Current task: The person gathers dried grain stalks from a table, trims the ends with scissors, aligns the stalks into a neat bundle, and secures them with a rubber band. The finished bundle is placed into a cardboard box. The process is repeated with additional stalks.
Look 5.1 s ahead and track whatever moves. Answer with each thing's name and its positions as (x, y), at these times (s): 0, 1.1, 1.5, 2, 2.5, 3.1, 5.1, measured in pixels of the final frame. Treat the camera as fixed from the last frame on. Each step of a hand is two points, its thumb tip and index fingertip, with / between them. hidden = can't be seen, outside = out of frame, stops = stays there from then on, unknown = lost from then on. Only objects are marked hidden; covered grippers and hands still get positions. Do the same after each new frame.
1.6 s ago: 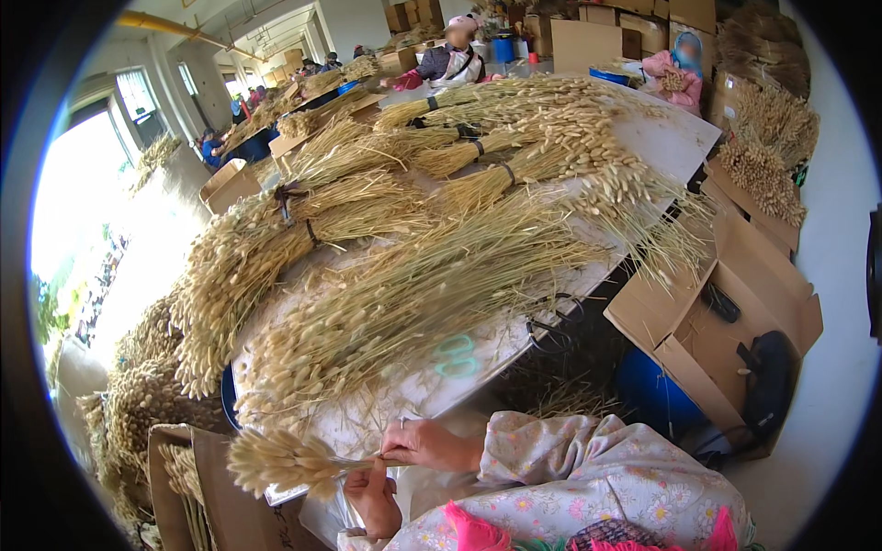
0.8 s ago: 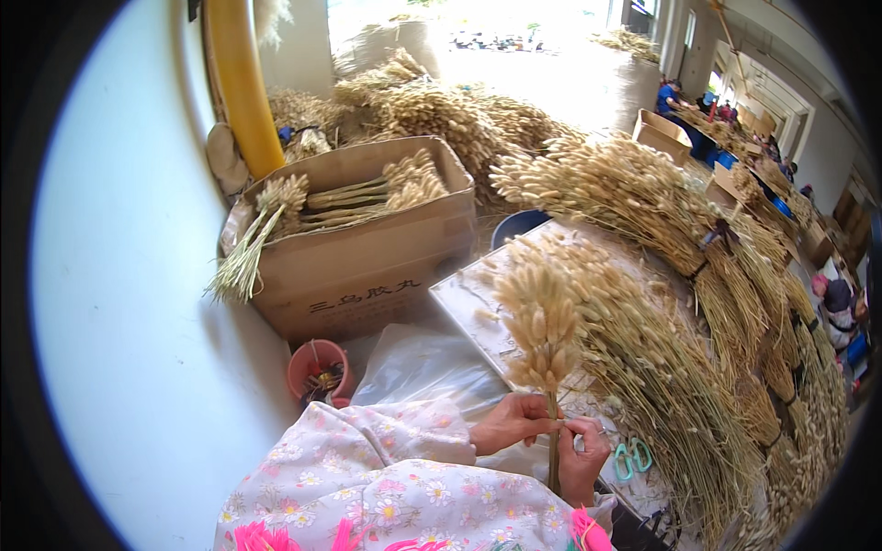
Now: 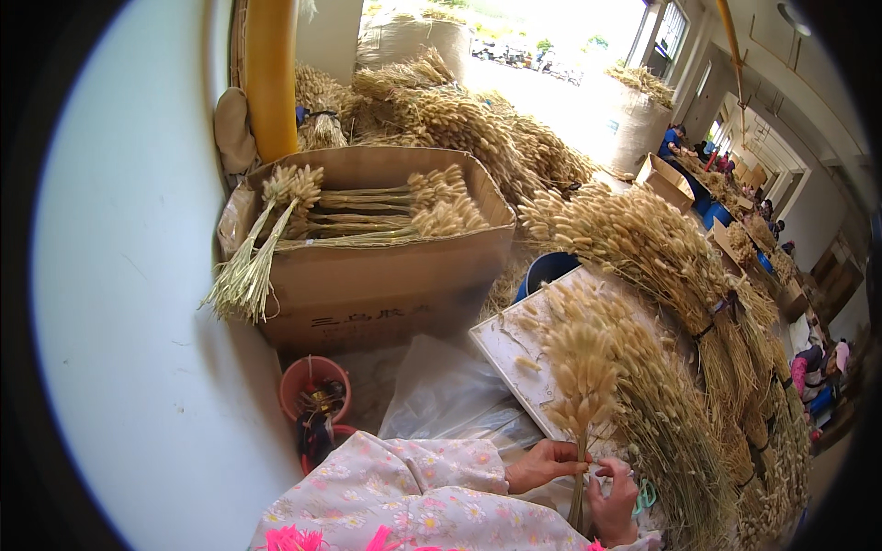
bundle of dried bunny-tail stalks: (582, 448) (601, 468) (594, 471) (582, 447) (575, 444) (571, 440) (567, 465)
left hand: (583, 467)/(592, 461) (590, 489)/(598, 486) (585, 484)/(593, 478) (574, 474)/(579, 466) (569, 465)/(572, 456) (564, 452)/(569, 443) (535, 440)/(563, 420)
right hand: (592, 477)/(599, 468) (616, 494)/(613, 489) (604, 481)/(609, 495) (595, 487)/(598, 482) (592, 467)/(589, 471) (567, 473)/(585, 466) (588, 472)/(589, 479)

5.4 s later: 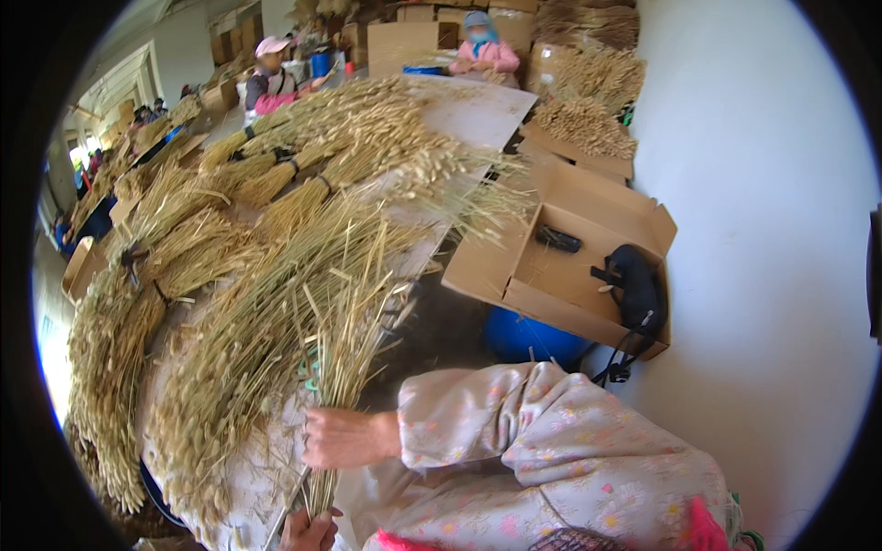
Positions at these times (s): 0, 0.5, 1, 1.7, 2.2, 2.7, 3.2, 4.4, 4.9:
bundle of dried bunny-tail stalks: (320, 496) (244, 464) (248, 450) (253, 454) (281, 476) (302, 431) (299, 418) (295, 449) (308, 424)
large black-handled scissors: (391, 314) (390, 313) (416, 309) (463, 361) (477, 387) hidden hidden (389, 391) (384, 395)
left hand: (326, 517)/(331, 516) (252, 475)/(239, 468) (255, 455)/(239, 448) (261, 460)/(248, 459) (297, 442)/(290, 439) (321, 408)/(316, 406) (327, 404)/(316, 393) (316, 433)/(305, 419) (335, 400)/(315, 388)
right hand: (319, 454)/(321, 449) (398, 307)/(396, 296) (436, 323)/(423, 277) (481, 366)/(459, 345) (490, 389)/(468, 376) (474, 366)/(460, 354) (466, 366)/(447, 359) (407, 405)/(391, 378) (407, 408)/(392, 381)

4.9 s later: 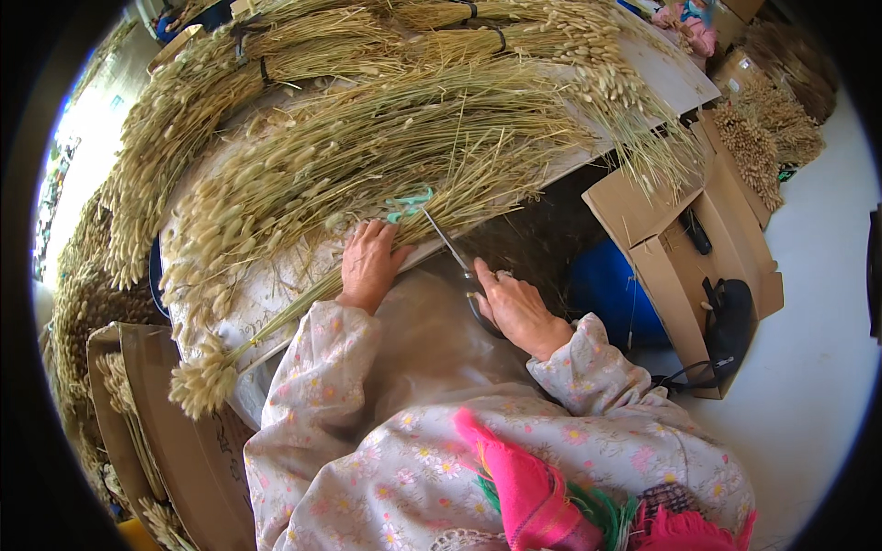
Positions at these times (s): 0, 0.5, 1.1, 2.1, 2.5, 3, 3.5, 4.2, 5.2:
bundle of dried bunny-tail stalks: (365, 262) (366, 258) (367, 256) (373, 296) (354, 357) (344, 364) (329, 346) (371, 351) (349, 367)
large black-handled scissors: (466, 271) (508, 285) (506, 287) (508, 289) (523, 345) (518, 346) (505, 217) (521, 200) (521, 200)
left hand: (410, 250)/(395, 227) (404, 246)/(394, 234) (407, 244)/(398, 234) (414, 288)/(415, 273) (430, 339)/(434, 333) (436, 349)/(439, 341) (384, 322)/(378, 313) (374, 320)/(337, 242) (362, 365)/(369, 379)
right hand: (481, 297)/(483, 261) (520, 307)/(509, 296) (514, 310)/(504, 280) (517, 318)/(504, 287) (523, 354)/(524, 359) (517, 351)/(528, 362) (507, 230)/(517, 207) (385, 317)/(374, 309) (444, 232)/(436, 226)

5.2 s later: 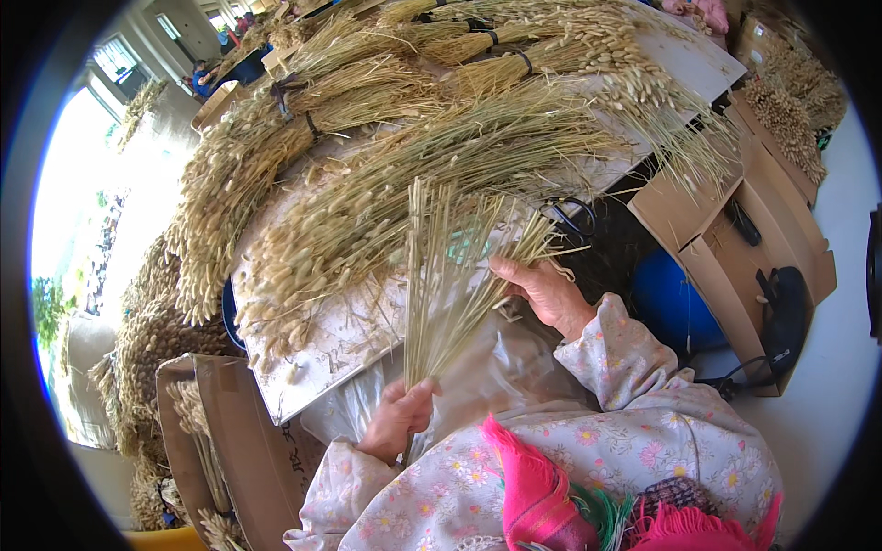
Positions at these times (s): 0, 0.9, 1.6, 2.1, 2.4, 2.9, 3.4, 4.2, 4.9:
left hand: (429, 384)/(436, 397) (425, 388)/(430, 405) (415, 390)/(420, 403) (429, 396)/(437, 409) (426, 395)/(433, 404) (428, 397)/(440, 406) (437, 400)/(447, 403) (429, 399)/(440, 411) (432, 398)/(447, 411)
right hand: (497, 259)/(489, 253) (474, 307)/(484, 318) (527, 233)/(529, 218) (477, 313)/(485, 321) (509, 263)/(498, 262) (508, 270)/(507, 268) (492, 314)/(484, 267) (611, 183)/(599, 199) (472, 300)/(473, 306)

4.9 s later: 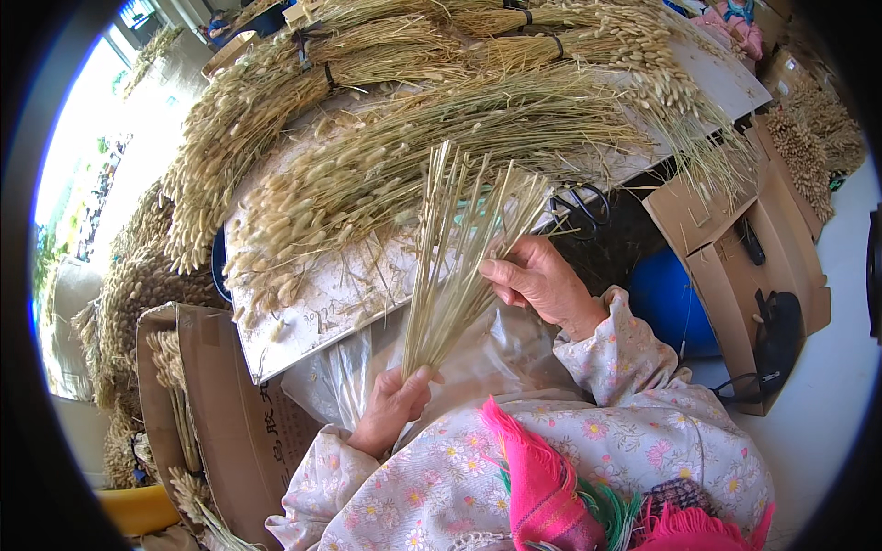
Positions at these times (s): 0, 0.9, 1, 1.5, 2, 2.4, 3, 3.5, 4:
right hand: (484, 270)/(484, 277) (598, 264)/(570, 260) (512, 268)/(504, 241) (539, 227)/(530, 236) (519, 247)/(510, 212) (544, 217)/(534, 228) (479, 279)/(487, 276) (496, 261)/(493, 265) (454, 278)/(451, 280)

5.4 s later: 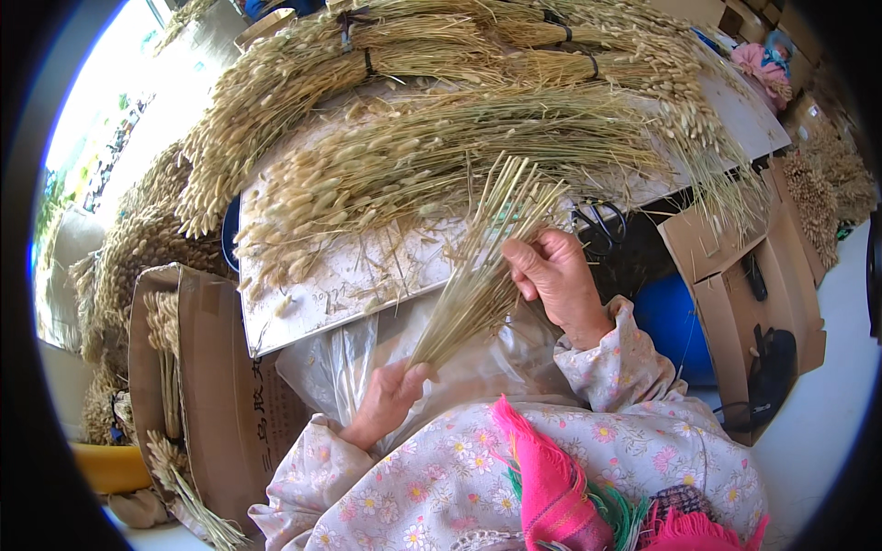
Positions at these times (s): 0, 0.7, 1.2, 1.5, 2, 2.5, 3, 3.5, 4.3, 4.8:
bundle of dried bunny-tail stalks: (420, 361) (409, 352) (404, 350) (387, 342) (346, 349) (339, 369) (337, 383) (339, 383) (327, 362) (377, 363)
left hand: (424, 368)/(432, 381) (405, 368)/(397, 363) (394, 367)/(387, 359) (371, 359)/(364, 355) (328, 362)/(327, 345) (317, 373)/(324, 355) (302, 378)/(306, 363) (300, 378)/(304, 363) (337, 369)/(343, 379) (381, 373)/(389, 384)
right hand: (510, 242)/(508, 262) (571, 247)/(573, 203) (486, 285)/(479, 282) (507, 268)/(500, 286) (606, 221)/(612, 180) (507, 299)/(504, 297) (519, 329)/(494, 329) (521, 342)/(505, 344) (483, 282)/(484, 280) (491, 240)/(500, 226)

